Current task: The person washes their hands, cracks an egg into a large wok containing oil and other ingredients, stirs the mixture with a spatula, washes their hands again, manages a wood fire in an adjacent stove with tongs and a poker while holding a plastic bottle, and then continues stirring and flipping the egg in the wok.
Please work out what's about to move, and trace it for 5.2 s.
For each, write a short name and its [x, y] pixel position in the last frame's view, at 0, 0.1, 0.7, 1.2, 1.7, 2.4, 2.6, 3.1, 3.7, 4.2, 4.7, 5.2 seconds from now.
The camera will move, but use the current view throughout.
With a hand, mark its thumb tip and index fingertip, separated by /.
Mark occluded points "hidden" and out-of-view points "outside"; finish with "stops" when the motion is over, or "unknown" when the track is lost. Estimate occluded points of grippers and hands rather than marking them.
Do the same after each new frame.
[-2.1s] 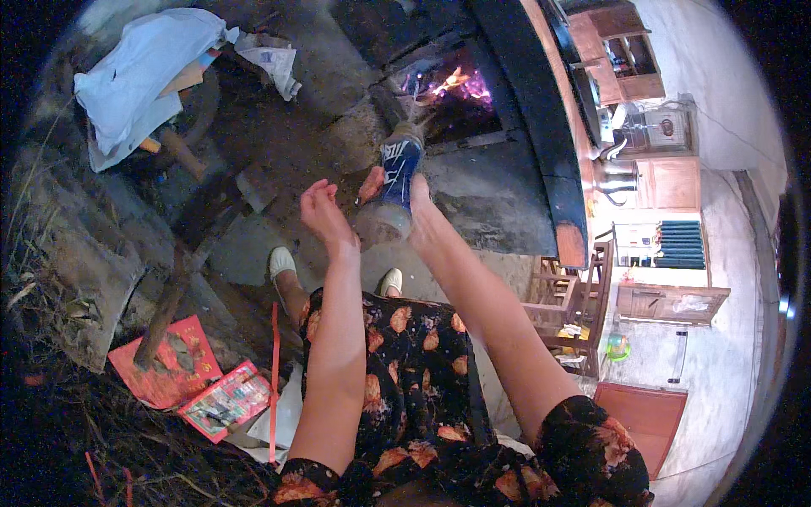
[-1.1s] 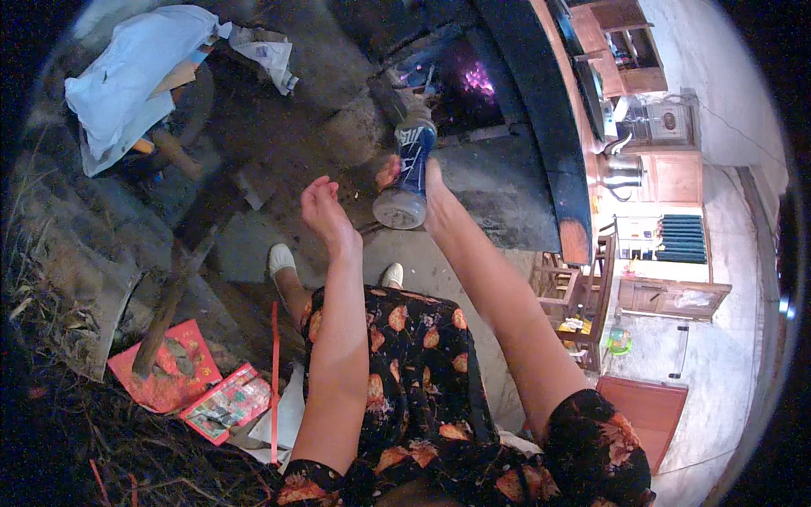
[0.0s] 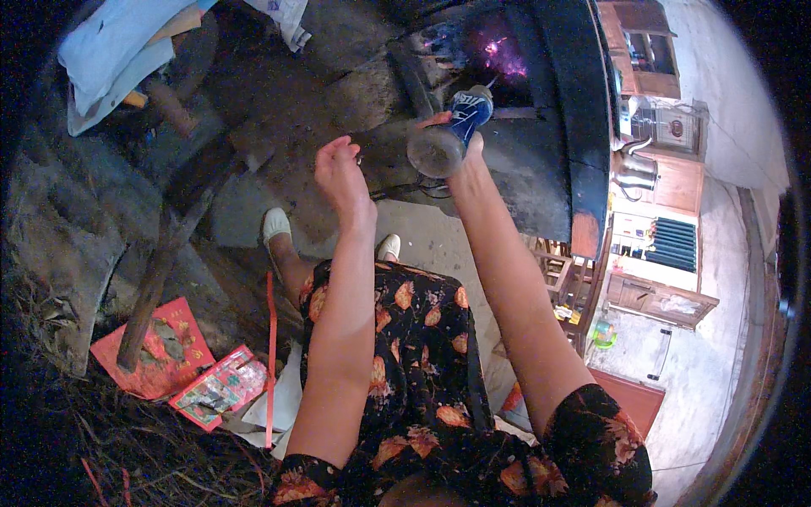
plastic bottle with blue label: [455, 128] [451, 132] [437, 147] [431, 163] [428, 149] [411, 143] [410, 144] [411, 155] [437, 151] [435, 146] [444, 140] [418, 137]
left hand: [342, 144]/[345, 137] [343, 144]/[345, 137] [335, 140]/[336, 135] [320, 141]/[319, 137] [319, 142]/[319, 135] [321, 145]/[321, 138] [322, 145]/[323, 137] [324, 144]/[325, 138] [327, 144]/[327, 138] stops
right hand: [457, 114]/[447, 115] [453, 115]/[443, 118] [445, 130]/[431, 136] [434, 149]/[420, 158] [428, 129]/[411, 136] [416, 126]/[403, 132] [414, 125]/[400, 135] [415, 138]/[401, 147] [442, 135]/[427, 147] [435, 127]/[433, 133] [448, 123]/[442, 125] [428, 118]/[414, 116]

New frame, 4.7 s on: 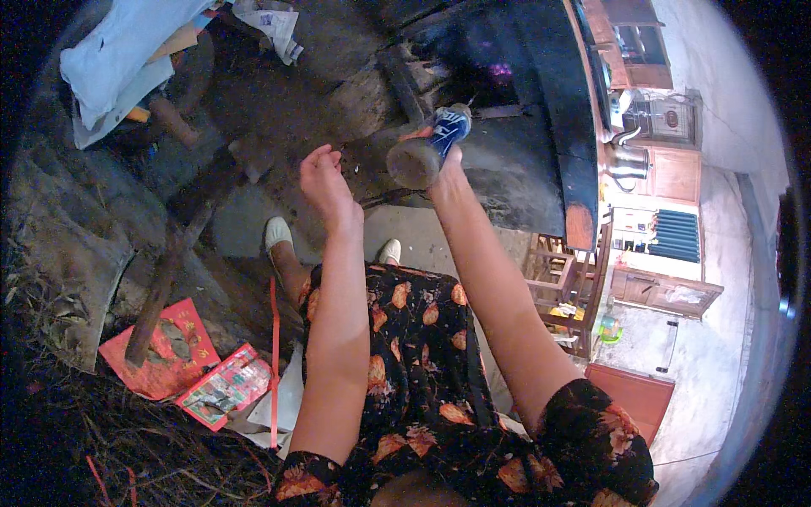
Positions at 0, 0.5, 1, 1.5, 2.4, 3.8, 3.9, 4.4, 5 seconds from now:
plastic bottle with blue label: [433, 143] [407, 142] [409, 154] [409, 136] [424, 148] [323, 135] [329, 133] stops
black iron fire tongs: [378, 200] [378, 200] [378, 200] [378, 200] [378, 200] [444, 216] [469, 187] [425, 122] [467, 99]
left hand: [325, 153]/[325, 146] [325, 153]/[324, 145] [319, 152]/[319, 144] [317, 152]/[318, 144] [326, 149]/[326, 144] [351, 138]/[317, 150] [357, 138]/[320, 149] stops
right hand: [437, 127]/[430, 129] [417, 123]/[402, 122] [410, 139]/[399, 140] [414, 115]/[399, 121] [428, 134]/[415, 141] [459, 235]/[451, 237] [490, 214]/[473, 221] [430, 117]/[451, 136] [469, 102]/[465, 123]

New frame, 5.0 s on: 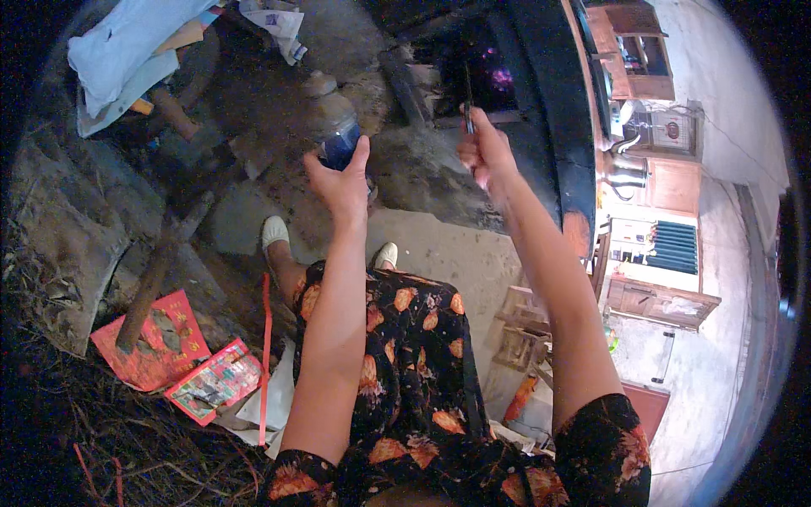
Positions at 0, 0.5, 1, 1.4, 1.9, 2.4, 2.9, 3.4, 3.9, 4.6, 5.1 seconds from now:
plastic bottle with blue label: [336, 131] [335, 131] [341, 133] [335, 131] [339, 134] [372, 147] [409, 169] [408, 182] [411, 189] [446, 228] [446, 260]
black iron fire tongs: [469, 104] [458, 117] [463, 98] [478, 120] [480, 143] [382, 208] [428, 248] stops
left hand: [364, 139]/[329, 146] [363, 141]/[327, 143] [369, 144]/[333, 149] [361, 143]/[326, 146] [367, 143]/[332, 148] [389, 168]/[355, 159] [414, 173]/[386, 186] [317, 143]/[349, 150] [319, 143]/[349, 146] [445, 196]/[439, 204] [446, 272]/[446, 247]
right hand: [471, 107]/[467, 128] [457, 122]/[455, 137] [467, 98]/[459, 109] [483, 123]/[473, 136] [497, 168]/[485, 176] [413, 199]/[407, 196] [444, 161]/[403, 161] [407, 157]/[397, 160] [409, 160]/[402, 173] [485, 206]/[448, 213] [509, 278]/[502, 267]

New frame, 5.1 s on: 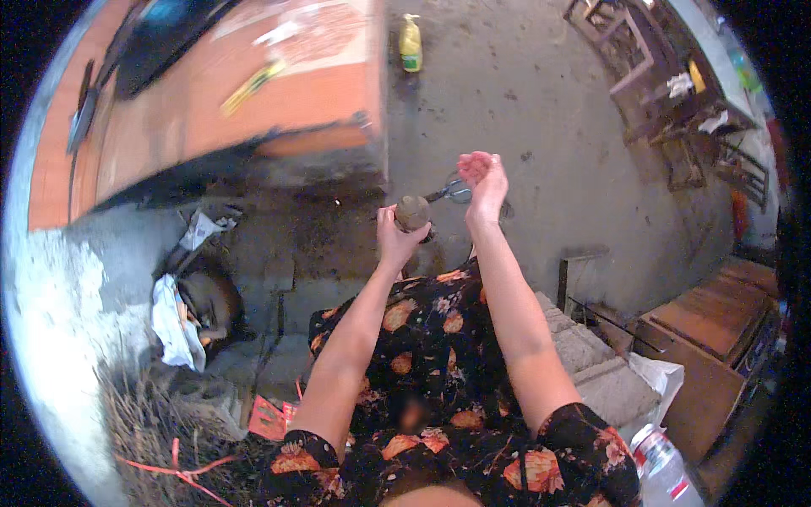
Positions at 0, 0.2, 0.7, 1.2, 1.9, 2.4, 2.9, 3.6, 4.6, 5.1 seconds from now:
plastic bottle with blue label: [413, 217] [426, 189] [410, 169] [410, 169] [410, 169] hidden hidden hidden hidden hidden
left hand: [426, 225]/[400, 207] [434, 196]/[413, 184] [415, 185]/[406, 193] [578, 168]/[566, 157] outside outside outside outside outside outside
right hand: [497, 155]/[473, 155] [524, 179]/[509, 173] [544, 203]/[537, 200] [628, 168]/[625, 171] outside outside unknown

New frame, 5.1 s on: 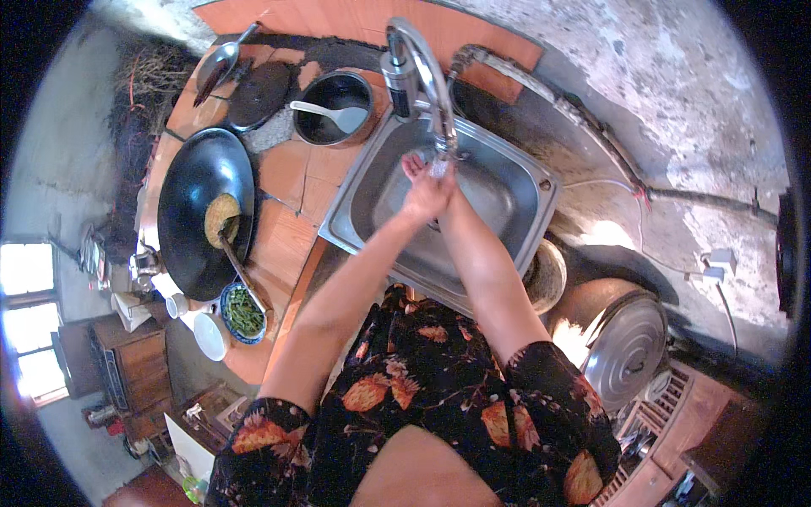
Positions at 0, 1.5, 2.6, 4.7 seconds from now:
left hand: [447, 178]/[442, 164] [434, 157]/[449, 154] [466, 231]/[465, 209] [452, 280]/[441, 248]
right hand: [439, 156]/[417, 151] [426, 146]/[427, 142] [457, 188]/[451, 178] [442, 204]/[434, 181]

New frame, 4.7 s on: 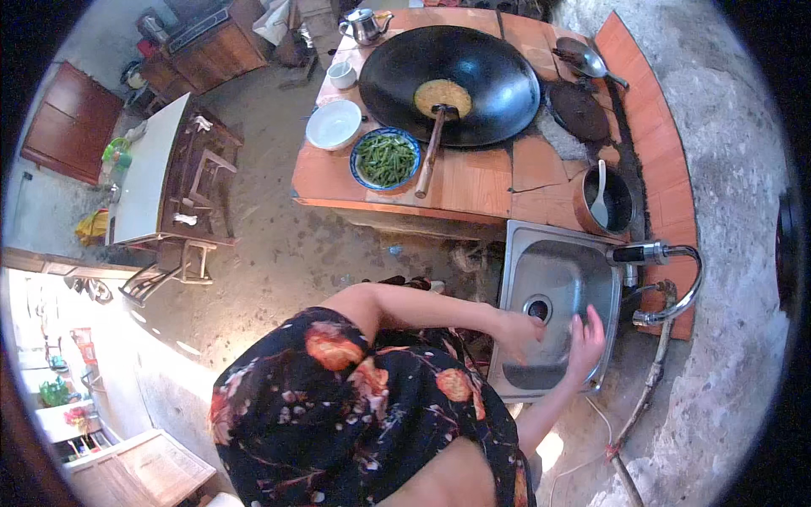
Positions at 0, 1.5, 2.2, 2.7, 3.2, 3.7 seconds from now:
metal spatula with wooden handle: [432, 150] [473, 81] [475, 78] [485, 52] [463, 58] [479, 71]
left hand: [519, 356]/[540, 337] [297, 273]/[292, 279] [305, 307]/[305, 314] [325, 342]/[326, 349] [322, 335]/[323, 342] [308, 307]/[308, 313]
right hand: [573, 323]/[588, 311] [479, 58]/[479, 67] [487, 66]/[488, 70] [502, 40]/[500, 40] [482, 51]/[477, 51] [493, 57]/[492, 59]

